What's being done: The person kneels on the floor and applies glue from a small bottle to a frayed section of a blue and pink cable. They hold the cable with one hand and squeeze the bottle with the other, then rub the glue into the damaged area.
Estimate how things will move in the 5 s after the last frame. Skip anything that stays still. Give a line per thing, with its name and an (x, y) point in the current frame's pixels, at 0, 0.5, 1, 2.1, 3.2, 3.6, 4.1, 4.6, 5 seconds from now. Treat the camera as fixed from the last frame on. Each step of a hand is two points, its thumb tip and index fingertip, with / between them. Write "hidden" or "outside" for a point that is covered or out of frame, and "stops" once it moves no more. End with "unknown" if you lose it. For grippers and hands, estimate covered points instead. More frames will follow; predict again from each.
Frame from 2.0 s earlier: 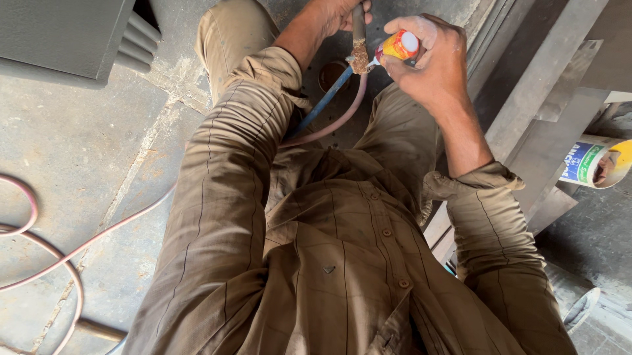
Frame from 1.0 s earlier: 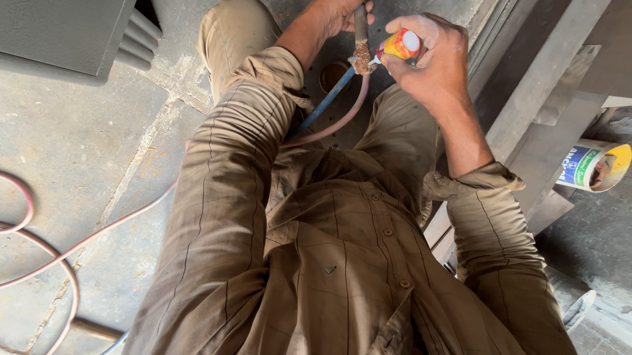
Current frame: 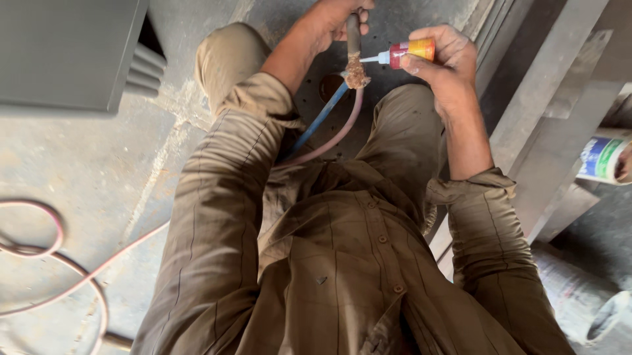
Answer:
small red and yellow glue bottle: (407, 53) (417, 38) (411, 42) (402, 43) stops
torch with blue and pink hoses: (354, 67) (351, 65) (348, 74) (335, 82) (339, 67) (343, 71) (343, 73) (337, 76) (340, 78)
left hand: (373, 3)/(368, 12) (375, 2)/(371, 8) (372, 15)/(369, 16) (349, 29)/(349, 37) (348, 37)/(341, 50) (349, 40)/(343, 52) (348, 37)/(341, 50) (346, 34)/(343, 45) (351, 38)/(350, 47)
right hand: (404, 58)/(413, 37) (402, 52)/(413, 35) (405, 44)/(410, 36) (339, 99)/(339, 100) (347, 83)/(343, 76) (347, 82)/(345, 76) (344, 84)/(349, 79) (340, 79)/(343, 77) (364, 94)/(356, 81)

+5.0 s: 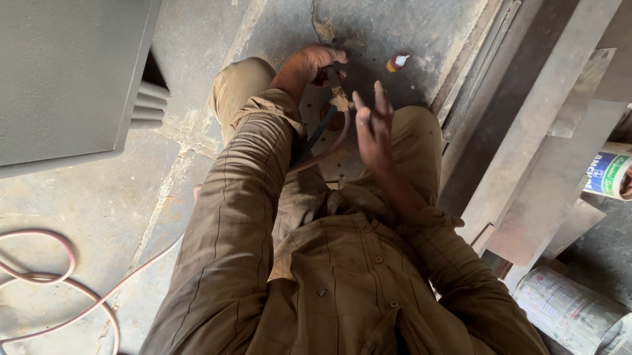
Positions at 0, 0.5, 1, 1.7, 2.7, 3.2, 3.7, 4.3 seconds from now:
torch with blue and pink hoses: (339, 96) (342, 95) (344, 99) (340, 90) (354, 75) (357, 78) stops
left hand: (348, 58)/(347, 66) (352, 57)/(350, 61) (357, 56)/(354, 62) (351, 46)/(348, 52) (367, 20)/(367, 23) (374, 24)/(365, 22) (378, 28)/(366, 21) (382, 29)/(367, 15)
right hand: (361, 110)/(353, 98) (364, 107)/(350, 90) (373, 107)/(343, 95) (338, 118)/(332, 112) (373, 83)/(368, 73) (353, 109)/(376, 87) (344, 103)/(369, 82) (355, 105)/(369, 73)

